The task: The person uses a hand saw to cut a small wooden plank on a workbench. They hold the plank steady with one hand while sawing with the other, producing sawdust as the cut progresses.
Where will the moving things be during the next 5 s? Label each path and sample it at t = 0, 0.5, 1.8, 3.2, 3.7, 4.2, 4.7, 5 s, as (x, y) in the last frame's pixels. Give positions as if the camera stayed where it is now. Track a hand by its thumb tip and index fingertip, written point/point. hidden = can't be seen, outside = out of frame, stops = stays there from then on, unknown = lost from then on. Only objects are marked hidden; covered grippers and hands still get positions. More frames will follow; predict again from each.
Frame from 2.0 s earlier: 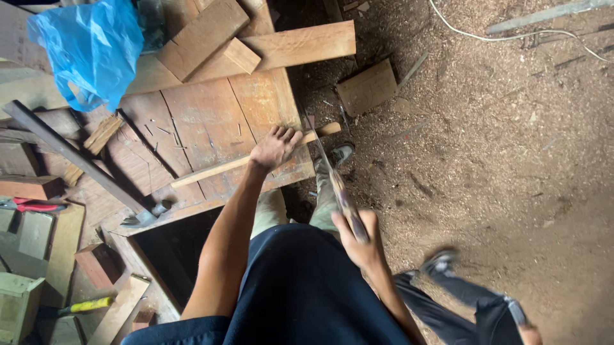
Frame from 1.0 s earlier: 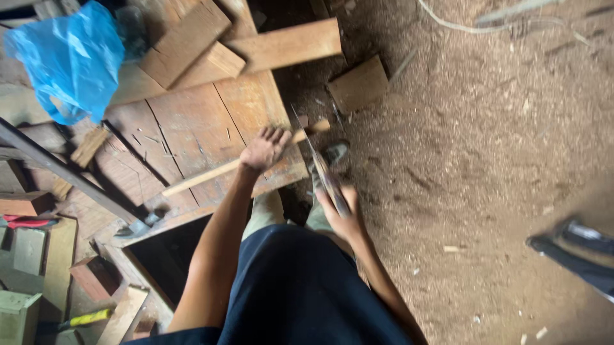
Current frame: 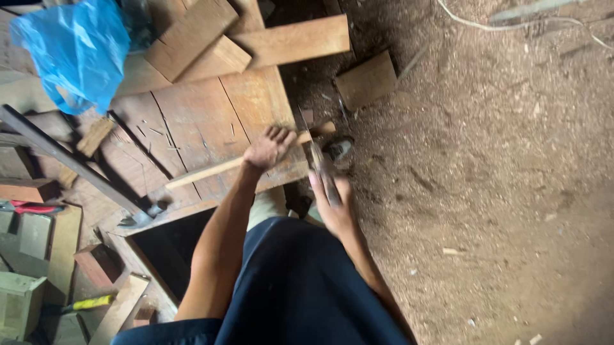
hand saw with wooden handle: (317, 153) (313, 136) (316, 142) (326, 162) (322, 157) (339, 198) (328, 167) (332, 179)
right hand: (317, 183)/(318, 203) (305, 148)/(310, 168) (313, 161)/(318, 182) (325, 193)/(328, 208) (324, 185)/(329, 207) (338, 229)/(337, 242) (331, 193)/(333, 217) (334, 206)/(338, 231)

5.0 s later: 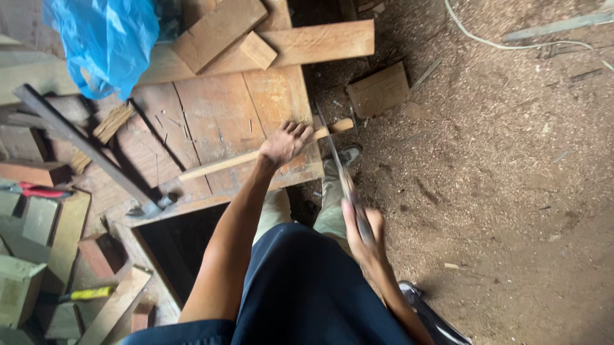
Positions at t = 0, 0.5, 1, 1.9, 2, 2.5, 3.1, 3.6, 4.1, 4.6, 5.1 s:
hand saw with wooden handle: (344, 176) (348, 181) (333, 143) (354, 191) (347, 175) (351, 189) (343, 170) (326, 131) (331, 146) (352, 184) (337, 153)
right hand: (346, 203)/(348, 228) (353, 212)/(353, 235) (337, 169)/(341, 195) (359, 224)/(358, 247) (350, 202)/(349, 225) (359, 230)/(360, 252) (346, 199)/(347, 224) (327, 147)/(331, 171) (335, 170)/(336, 194) (354, 216)/(356, 240) (336, 179)/(338, 202)

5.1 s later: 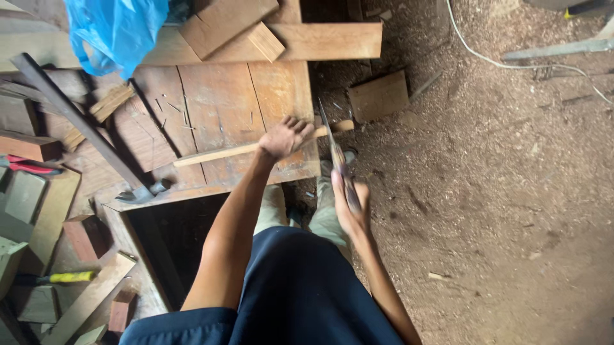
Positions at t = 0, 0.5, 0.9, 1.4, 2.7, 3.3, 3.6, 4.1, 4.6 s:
hand saw with wooden handle: (337, 153) (330, 133) (341, 175) (341, 170) (330, 145) (330, 135) (347, 198) (340, 169) (324, 133)
right hand: (334, 178)/(335, 202) (327, 151)/(328, 174) (342, 203)/(343, 225) (345, 203)/(343, 227) (333, 173)/(333, 195) (330, 162)/(332, 185) (352, 235)/(350, 254) (338, 200)/(337, 219) (321, 157)/(323, 171)

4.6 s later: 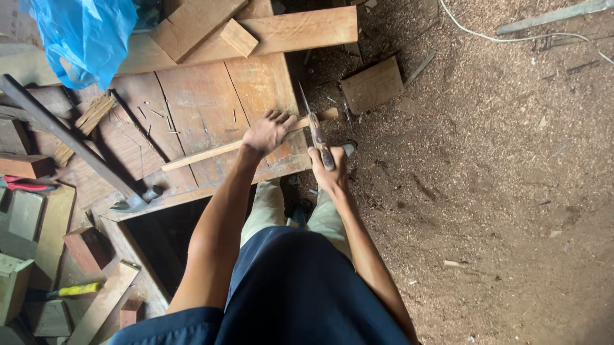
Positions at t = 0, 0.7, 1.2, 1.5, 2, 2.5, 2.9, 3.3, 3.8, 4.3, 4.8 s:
hand saw with wooden handle: (315, 125) (317, 123) (328, 156) (320, 133) (320, 122) (343, 191) (319, 127) (319, 123) (326, 120) (327, 109) (327, 107)
narrow light wooden plank: (250, 141) (251, 138) (252, 138) (252, 139) (257, 136) (252, 137) (251, 136) (253, 139) (254, 143) (258, 151) (259, 152)
left hand: (297, 132)/(294, 114) (298, 128)/(295, 112) (297, 128)/(296, 111) (298, 130)/(296, 111) (302, 127)/(299, 115) (296, 125)/(298, 109) (298, 124)/(294, 108) (302, 130)/(291, 119) (304, 135)/(301, 126) (300, 139)/(302, 130) (299, 142)/(305, 131)
right hand: (313, 149)/(318, 163) (317, 153)/(320, 164) (328, 189)/(334, 205) (321, 175)/(325, 185) (321, 158)/(325, 170) (347, 235)/(349, 246) (323, 165)/(326, 175) (316, 144)/(320, 159) (321, 128)/(325, 144) (318, 105)/(327, 120) (316, 98)/(325, 115)

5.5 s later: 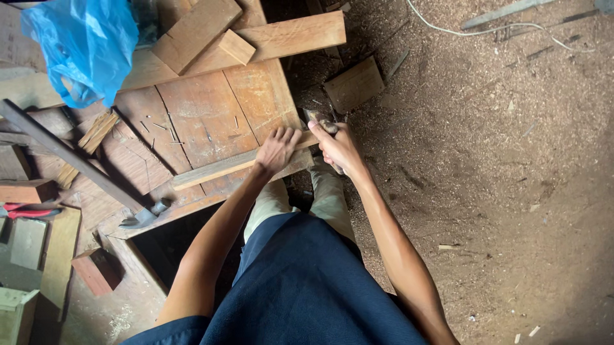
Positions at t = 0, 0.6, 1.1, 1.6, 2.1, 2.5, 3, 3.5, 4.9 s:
hand saw with wooden handle: (324, 127) (320, 139) (328, 144) (326, 152) (328, 154) (327, 153) (327, 153) (328, 153) (335, 169)
right hand: (312, 126)/(319, 143) (322, 159)/(324, 173) (331, 179)/(333, 187) (329, 185)/(332, 194) (333, 189)/(334, 196) (334, 190)/(335, 196) (333, 188)/(333, 195) (333, 189)/(335, 198) (341, 207)/(342, 216)

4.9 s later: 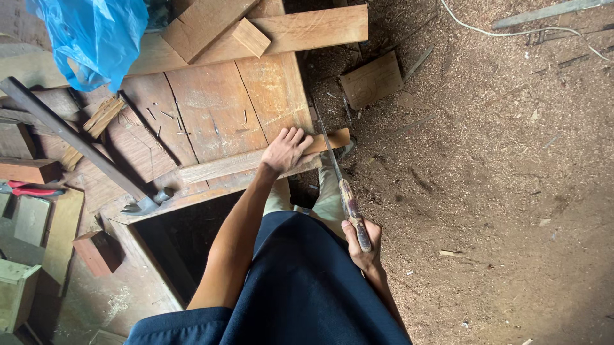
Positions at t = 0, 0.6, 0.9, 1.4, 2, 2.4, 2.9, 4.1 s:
hand saw with wooden handle: (343, 182) (340, 180) (340, 178) (341, 178) (346, 173) (341, 168) (334, 167) (343, 188)
right hand: (346, 223)/(347, 231) (342, 218)/(343, 226) (342, 216)/(343, 227) (342, 214)/(343, 227) (349, 211)/(351, 226) (344, 210)/(344, 222) (335, 201)/(337, 216) (344, 226)/(345, 239)

